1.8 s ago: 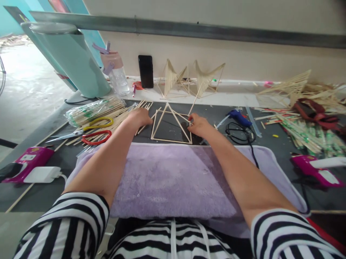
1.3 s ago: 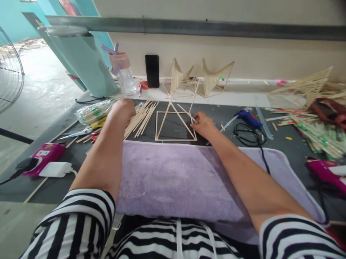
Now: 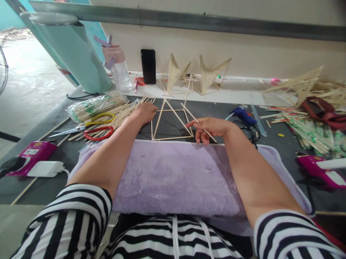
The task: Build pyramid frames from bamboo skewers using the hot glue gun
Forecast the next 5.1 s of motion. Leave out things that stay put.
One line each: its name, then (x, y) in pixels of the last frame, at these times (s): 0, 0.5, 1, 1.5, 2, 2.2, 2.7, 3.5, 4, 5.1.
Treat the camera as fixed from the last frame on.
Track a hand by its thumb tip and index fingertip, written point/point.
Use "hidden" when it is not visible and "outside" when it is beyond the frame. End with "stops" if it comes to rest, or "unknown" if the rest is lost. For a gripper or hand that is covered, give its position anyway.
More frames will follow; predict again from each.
bamboo skewer pyramid frame: (173, 121) (171, 119) (172, 119) (172, 119) (171, 115) (170, 116) (174, 110) stops
single bamboo skewer: (199, 123) (197, 125) (198, 123) (197, 121) (190, 121) (189, 121) (197, 111) (197, 97) (197, 99) (193, 111)
right hand: (192, 126)/(185, 128) (190, 128)/(188, 131) (191, 126)/(188, 127) (191, 124)/(192, 127) (185, 127)/(186, 130) (184, 128)/(184, 131) (190, 106)/(191, 120) (222, 97)/(219, 99) (245, 116)/(248, 108) unknown

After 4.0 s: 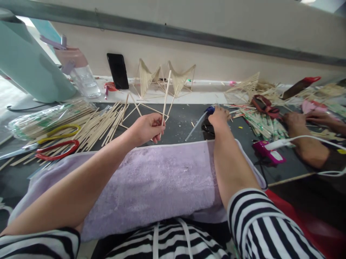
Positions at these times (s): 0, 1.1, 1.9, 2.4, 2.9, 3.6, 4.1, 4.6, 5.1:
single bamboo skewer: (165, 104) (165, 116) (92, 46) (105, 59) (115, 74) (114, 72) (116, 74) (118, 76) (120, 78)
blue hot glue gun: (211, 111) hidden (200, 81) (187, 110) (181, 115) stops
left hand: (164, 129)/(165, 128) (160, 135)/(159, 138) (126, 79)/(126, 82) (131, 84)/(129, 91) (129, 86)/(130, 85) (130, 85)/(131, 86) (130, 87)/(133, 87) (132, 89)/(134, 88) (132, 90)/(135, 89)

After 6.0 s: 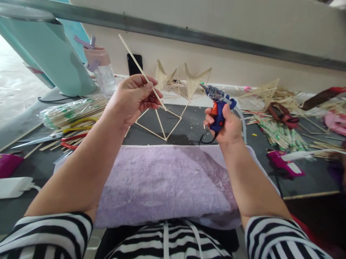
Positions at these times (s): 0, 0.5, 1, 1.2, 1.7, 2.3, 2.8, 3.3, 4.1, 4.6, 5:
single bamboo skewer: (143, 73) (153, 81) (171, 101) (180, 113) (189, 124) (190, 118) (189, 117) (190, 117) (189, 119) (190, 120) (190, 121)
blue hot glue gun: (219, 103) (212, 126) (212, 130) stops
left hand: (154, 83)/(157, 84) (162, 92)/(165, 91) (173, 112)/(179, 112) (182, 125)/(186, 125) (177, 142)/(172, 144) (163, 140)/(162, 138) (164, 142)/(162, 140) (164, 141)/(162, 140) (165, 141)/(162, 140) (166, 140)/(165, 139) (165, 138)/(164, 138)
right hand: (227, 102)/(213, 108) (208, 120)/(207, 127) unknown

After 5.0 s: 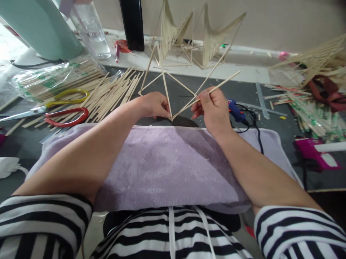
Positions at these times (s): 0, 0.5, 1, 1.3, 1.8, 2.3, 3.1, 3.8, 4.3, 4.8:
single bamboo skewer: (207, 94) (204, 98) (203, 97) (200, 97) (197, 97) (198, 93) (200, 91) (199, 89) (198, 90) (195, 90)
right hand: (203, 90)/(195, 96) (201, 93)/(195, 98) (202, 89)/(199, 99) (200, 85)/(197, 97) (198, 84)/(196, 95) (192, 88)/(192, 96) (173, 107)/(177, 115) stops

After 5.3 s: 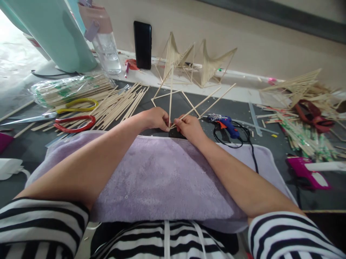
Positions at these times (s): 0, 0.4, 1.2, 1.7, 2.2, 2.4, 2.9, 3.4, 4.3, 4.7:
single bamboo skewer: (195, 107) (195, 108) (191, 109) (190, 113) (190, 110) (193, 111) stops

